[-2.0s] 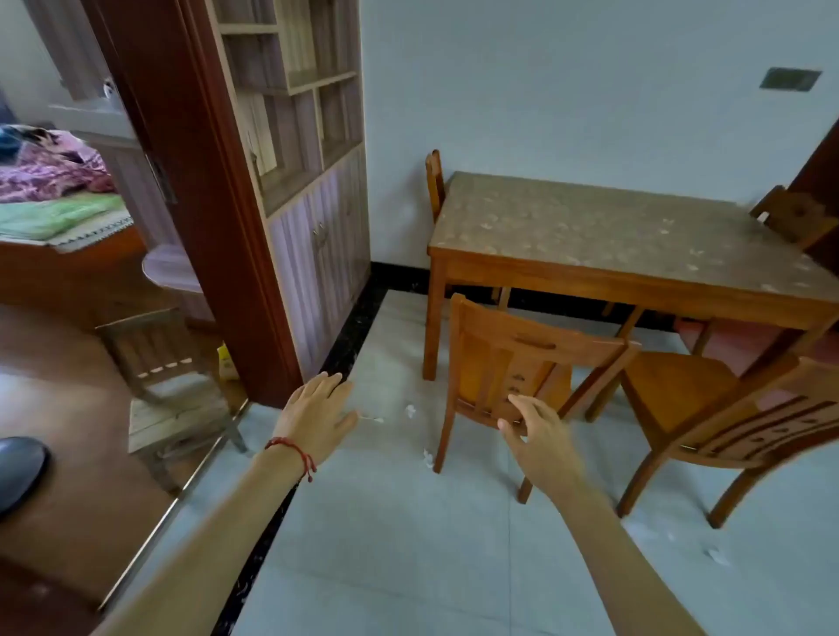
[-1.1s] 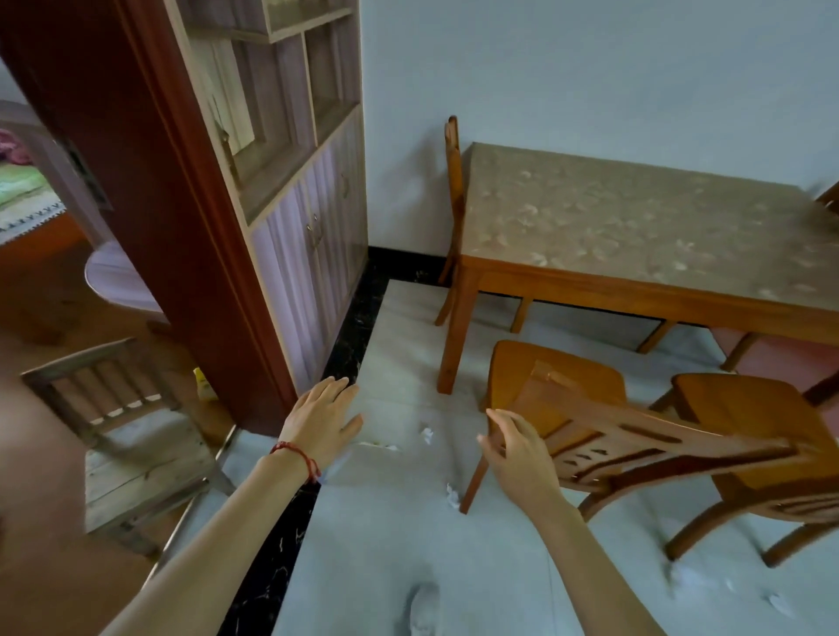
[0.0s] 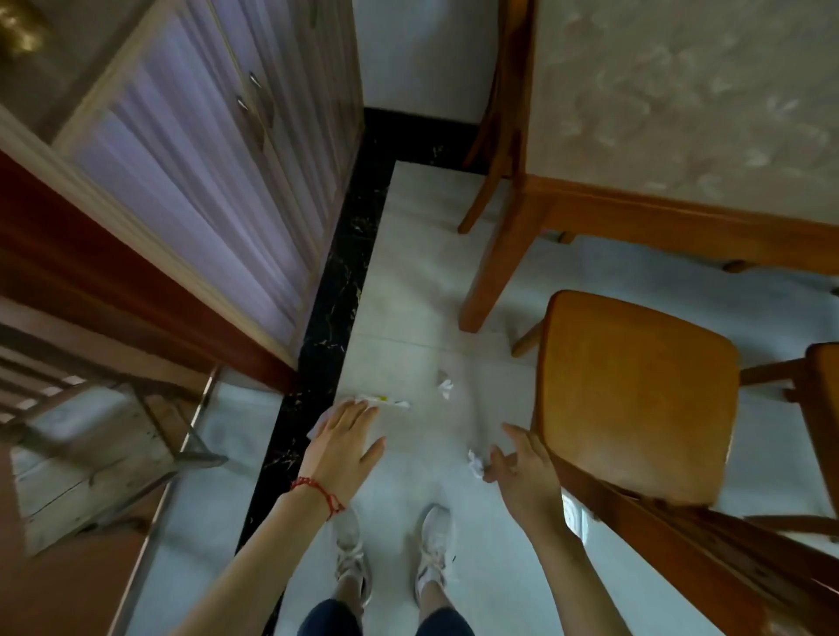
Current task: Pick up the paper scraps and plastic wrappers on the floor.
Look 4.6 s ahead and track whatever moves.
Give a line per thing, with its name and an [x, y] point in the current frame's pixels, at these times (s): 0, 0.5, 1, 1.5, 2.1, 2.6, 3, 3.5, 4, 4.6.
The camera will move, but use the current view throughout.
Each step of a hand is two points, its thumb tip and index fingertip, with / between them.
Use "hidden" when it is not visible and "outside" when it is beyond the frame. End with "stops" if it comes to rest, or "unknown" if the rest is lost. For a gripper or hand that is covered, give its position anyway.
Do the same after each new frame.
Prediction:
long white paper wrapper strip: [380, 400] [380, 400] [380, 400] [380, 400] [376, 399] [391, 390] [394, 388] [396, 395] [388, 412] [353, 399]
small crumpled white tissue: [446, 386] [446, 386] [446, 386] [446, 386] [446, 386] [446, 386] [444, 389] [440, 389] [433, 403] [427, 380]
left hand: [382, 431]/[375, 398] [397, 431]/[389, 410] [395, 421]/[390, 406] [397, 409]/[393, 395] [396, 406]/[397, 399] [399, 384]/[398, 379] [396, 378]/[397, 373] [397, 382]/[397, 380] [389, 397]/[393, 397] [355, 377]/[360, 376]
right hand: [491, 445]/[501, 425] [469, 447]/[477, 430] [453, 424]/[459, 412] [444, 414]/[448, 403] [444, 408]/[449, 397] [444, 401]/[448, 390] [438, 395]/[443, 378] [436, 387]/[435, 384] [427, 399]/[427, 395] [416, 372]/[416, 366]

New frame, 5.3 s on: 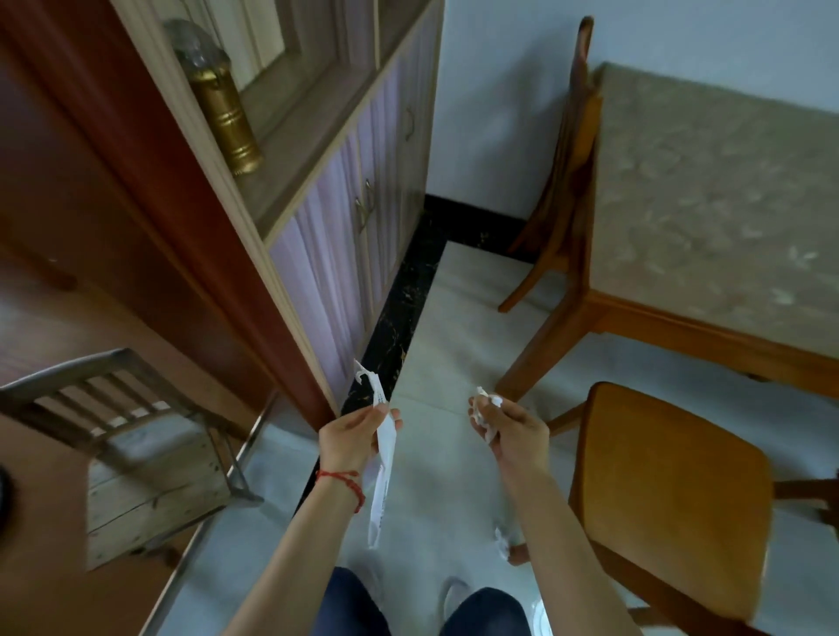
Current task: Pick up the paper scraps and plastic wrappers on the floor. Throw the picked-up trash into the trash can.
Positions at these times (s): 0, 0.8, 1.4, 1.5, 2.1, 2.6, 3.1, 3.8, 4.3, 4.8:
long white paper wrapper strip: [385, 446] outside outside outside hidden hidden hidden outside outside outside
small crumpled white tissue: [486, 412] [418, 531] outside outside hidden hidden hidden outside outside outside
left hand: [385, 406]/[392, 409] outside/[299, 634] outside unknown
right hand: [474, 402]/[476, 398] [401, 528]/[393, 514] outside outside unknown

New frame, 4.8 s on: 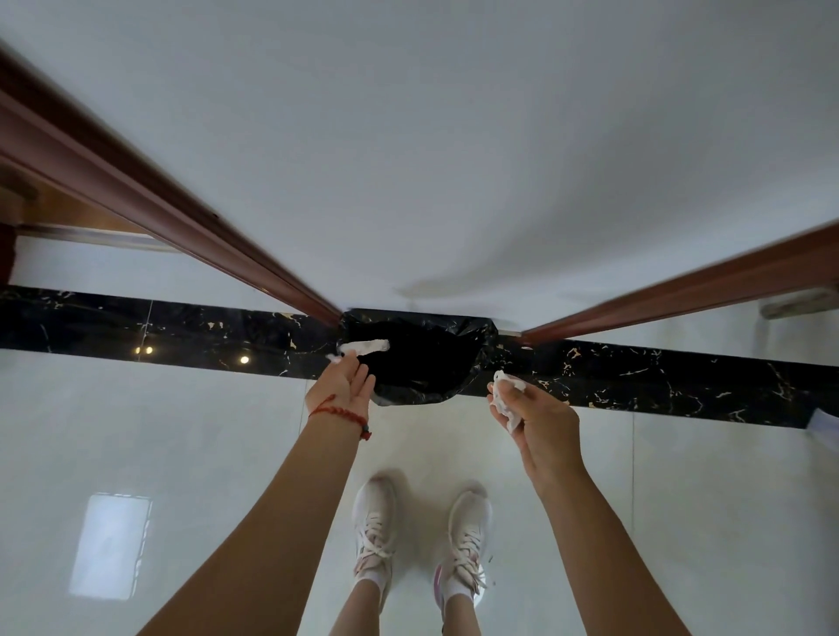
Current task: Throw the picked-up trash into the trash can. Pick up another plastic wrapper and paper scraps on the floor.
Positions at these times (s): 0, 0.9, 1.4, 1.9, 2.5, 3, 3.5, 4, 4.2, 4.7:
long white paper wrapper strip: [364, 348] [412, 361] [438, 368] [438, 368] hidden hidden hidden hidden hidden hidden
small crumpled white tissue: [506, 397] [421, 356] [388, 384] hidden hidden hidden hidden hidden hidden hidden
left hand: [356, 355]/[360, 358] [353, 385]/[352, 373] [365, 412]/[361, 387] [456, 574]/[447, 454] unknown
right hand: [498, 383]/[496, 377] [434, 356]/[438, 374] [458, 415]/[484, 377] outside/[776, 546] unknown

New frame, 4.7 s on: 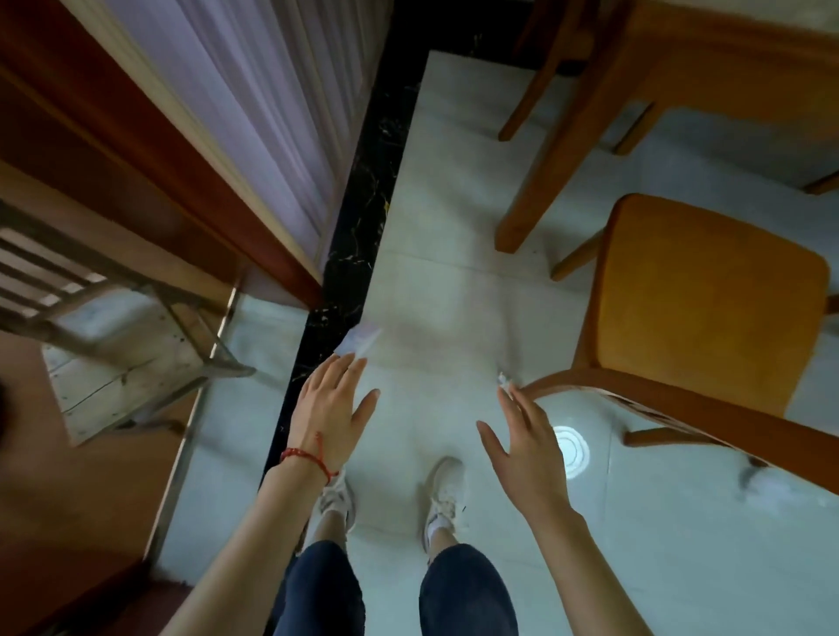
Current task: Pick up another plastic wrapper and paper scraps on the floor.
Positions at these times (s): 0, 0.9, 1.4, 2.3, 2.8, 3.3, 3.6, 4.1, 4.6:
translucent plastic wrapper with pink print: [358, 342] [358, 342] [363, 334] [446, 366] [448, 369] [438, 363] [427, 369] [412, 367] [377, 341]
crumpled white tissue: [503, 380] [503, 380] [503, 380] [503, 380] [499, 382] [475, 377] [466, 381] [473, 373] [465, 341]
left hand: [373, 389]/[360, 357] [362, 353]/[352, 338] [364, 339]/[348, 323] [443, 358]/[440, 357] [445, 361]/[443, 360] [435, 356]/[432, 352] [424, 361]/[420, 358] [402, 356]/[398, 353] [353, 323]/[350, 319]
right hand: [478, 423]/[498, 387] [428, 371]/[436, 355] [420, 364]/[425, 348] [483, 381]/[495, 372] [494, 386]/[498, 376] [472, 374]/[478, 369] [461, 378]/[465, 371] [467, 372]/[474, 361] [461, 338]/[470, 322]

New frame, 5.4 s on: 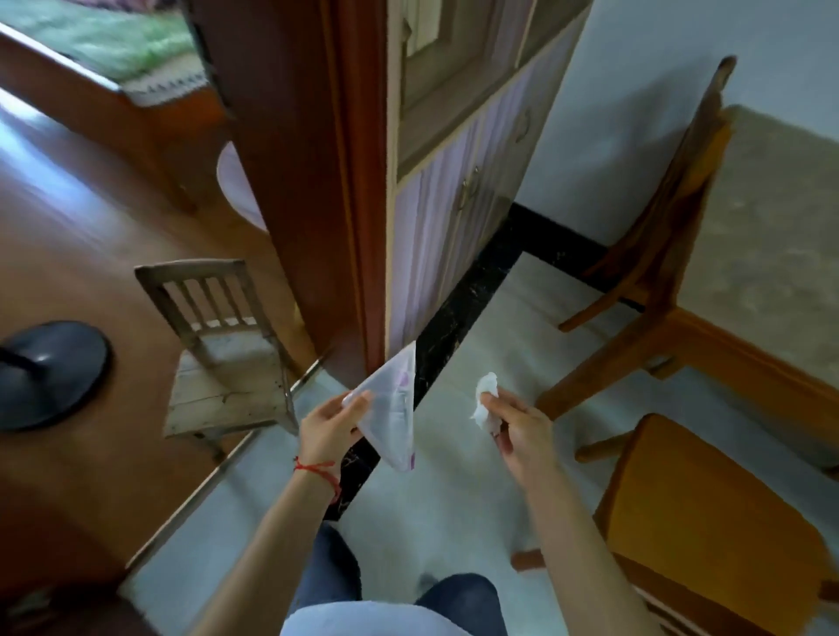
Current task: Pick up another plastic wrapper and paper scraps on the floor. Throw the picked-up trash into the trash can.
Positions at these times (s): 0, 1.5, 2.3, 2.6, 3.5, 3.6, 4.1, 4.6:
translucent plastic wrapper with pink print: [388, 407] hidden hidden hidden outside outside outside outside
crumpled white tissue: [486, 401] outside hidden hidden outside outside outside outside
right hand: [479, 397]/[485, 386] outside unknown

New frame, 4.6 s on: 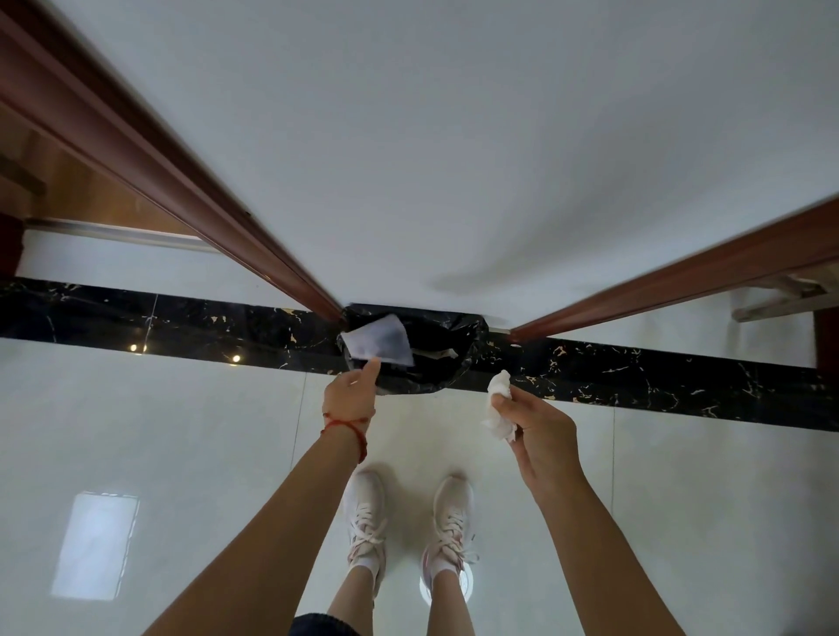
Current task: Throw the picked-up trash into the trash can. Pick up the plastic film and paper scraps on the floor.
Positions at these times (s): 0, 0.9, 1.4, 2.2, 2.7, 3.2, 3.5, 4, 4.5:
crumpled white tissue: [499, 404] [416, 351] [402, 371] hidden hidden hidden hidden hidden hidden
left hand: [376, 358]/[380, 375] [349, 411]/[333, 379] [362, 432]/[341, 380] [739, 514]/[668, 346] outside unknown
right hand: [490, 396]/[493, 382] [442, 358]/[452, 360] [489, 416]/[513, 376] outside outside unknown

